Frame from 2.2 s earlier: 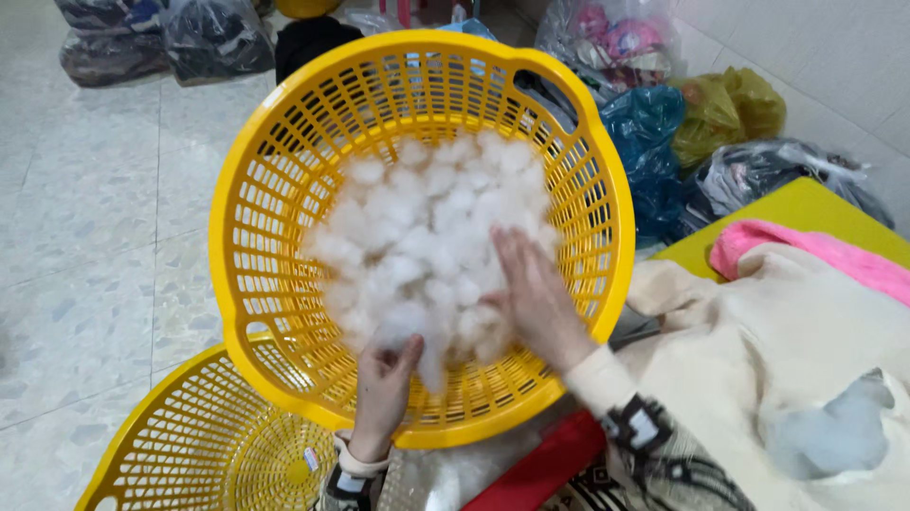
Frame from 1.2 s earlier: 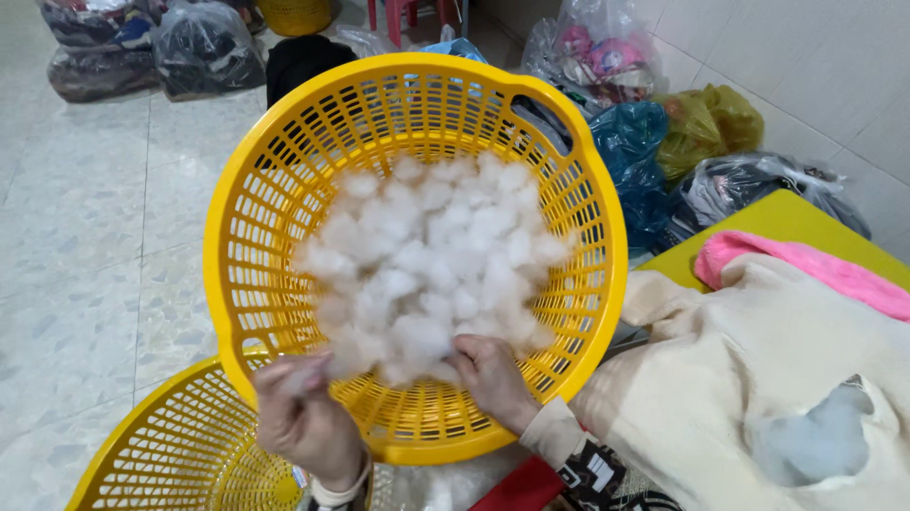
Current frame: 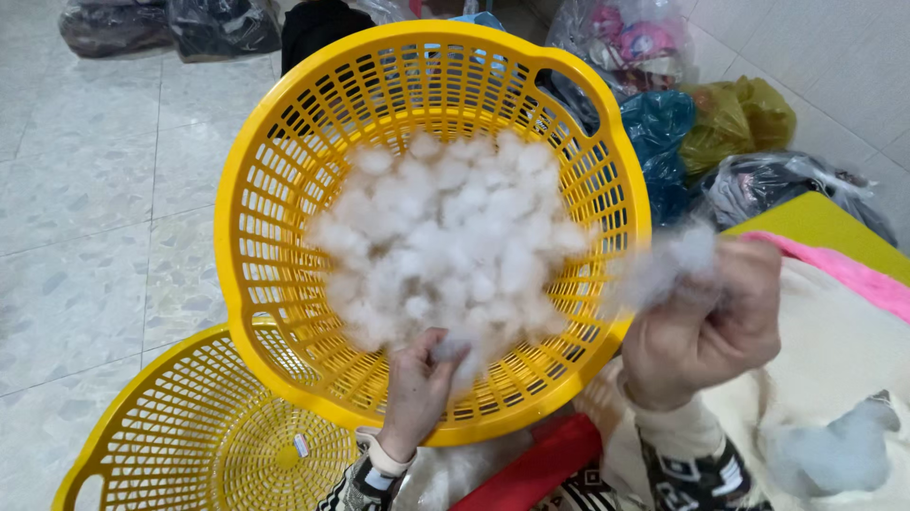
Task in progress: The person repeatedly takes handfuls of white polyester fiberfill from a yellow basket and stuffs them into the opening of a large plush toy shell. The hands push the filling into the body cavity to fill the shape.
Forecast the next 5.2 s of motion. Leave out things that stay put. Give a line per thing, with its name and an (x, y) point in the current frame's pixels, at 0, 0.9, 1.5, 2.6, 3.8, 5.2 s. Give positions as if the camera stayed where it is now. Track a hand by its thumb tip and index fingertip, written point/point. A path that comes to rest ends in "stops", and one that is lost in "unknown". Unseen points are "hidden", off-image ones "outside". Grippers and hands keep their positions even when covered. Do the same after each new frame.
white fiberfill clump: (458, 348) (481, 319) (480, 328) hidden hidden hidden
bluish-white fiberfill clump: (833, 454) (833, 454) (833, 454) (833, 454) (893, 466) (833, 433)
cream and pink plush toy shell: (810, 383) (810, 383) (810, 383) (810, 383) (799, 429) (761, 415)
left hand: (463, 346)/(459, 339) (333, 370)/(313, 381) (464, 347)/(465, 343) (667, 459)/(701, 418) (852, 420)/(900, 418) (803, 440)/(884, 404)
right hand: (662, 262)/(652, 261) (508, 328)/(492, 320) (494, 335)/(484, 330) outside outside (785, 474)/outside

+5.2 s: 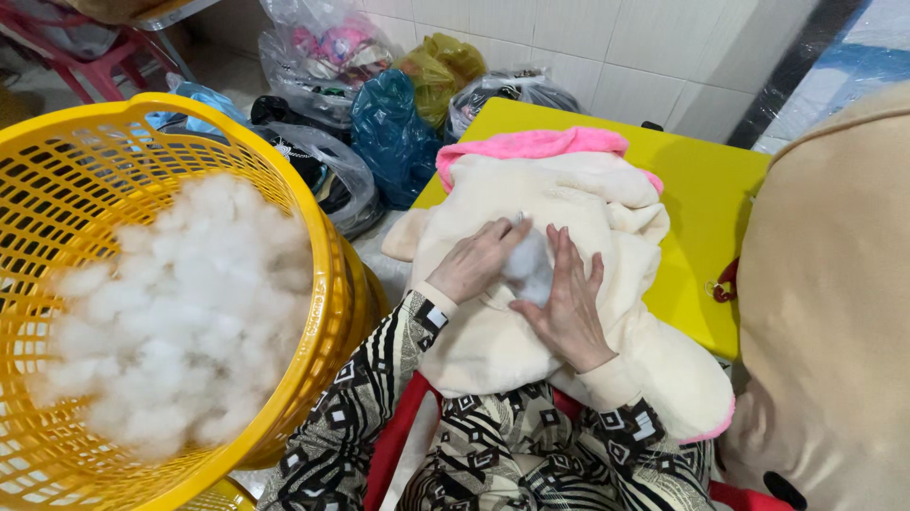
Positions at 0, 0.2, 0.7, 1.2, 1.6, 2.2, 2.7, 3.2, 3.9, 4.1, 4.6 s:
bluish-white fiberfill clump: (523, 258) (523, 274) (327, 169) (140, 313) (192, 389) (150, 418) (172, 354) (171, 360) (216, 326) (200, 350) (193, 339)
cream and pink plush toy shell: (547, 270) (548, 267) (537, 261) (542, 241) stops
left hand: (512, 275)/(527, 220) (508, 279)/(516, 263) (341, 175)/(341, 161) (158, 304)/(161, 294) (201, 385)/(210, 367) (158, 397)/(161, 380) (147, 373)/(115, 349) outside (204, 339)/(202, 304) (111, 324)/(112, 301) (203, 357)/(139, 320)
right hand: (512, 306)/(566, 231) (511, 296)/(554, 220) (511, 297)/(537, 224) (280, 320)/(263, 239) (201, 350)/(207, 346) (170, 296)/(138, 244) (196, 371)/(180, 355) (220, 366)/(215, 353) (228, 347)/(217, 278) (224, 346)/(225, 341) (215, 342)/(207, 317)

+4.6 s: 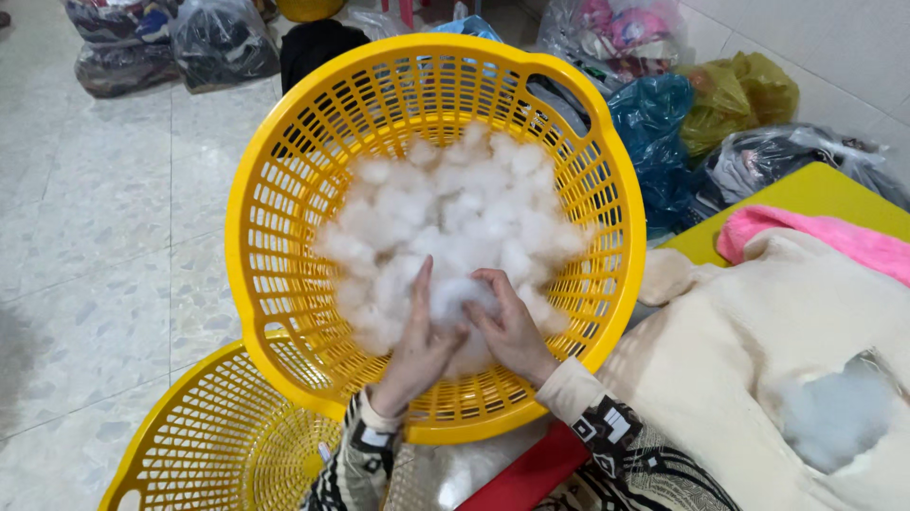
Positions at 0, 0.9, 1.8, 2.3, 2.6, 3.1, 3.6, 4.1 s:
bluish-white fiberfill clump: (459, 301) (477, 349) (464, 350) (438, 344) (458, 328) (485, 320) (506, 302) (491, 315)
left hand: (468, 327)/(428, 261) (472, 349)/(480, 339) (461, 357)/(471, 339) (451, 340)/(442, 318) (443, 334)/(442, 296) (359, 333)/(382, 315) (481, 250)/(467, 190) (457, 267)/(472, 258)
right hand: (470, 312)/(471, 283) (554, 260)/(556, 256) (499, 321)/(484, 314) (510, 268)/(509, 207) (463, 359)/(453, 293) (501, 329)/(498, 316) (512, 331)/(534, 269) (509, 328)/(509, 326)

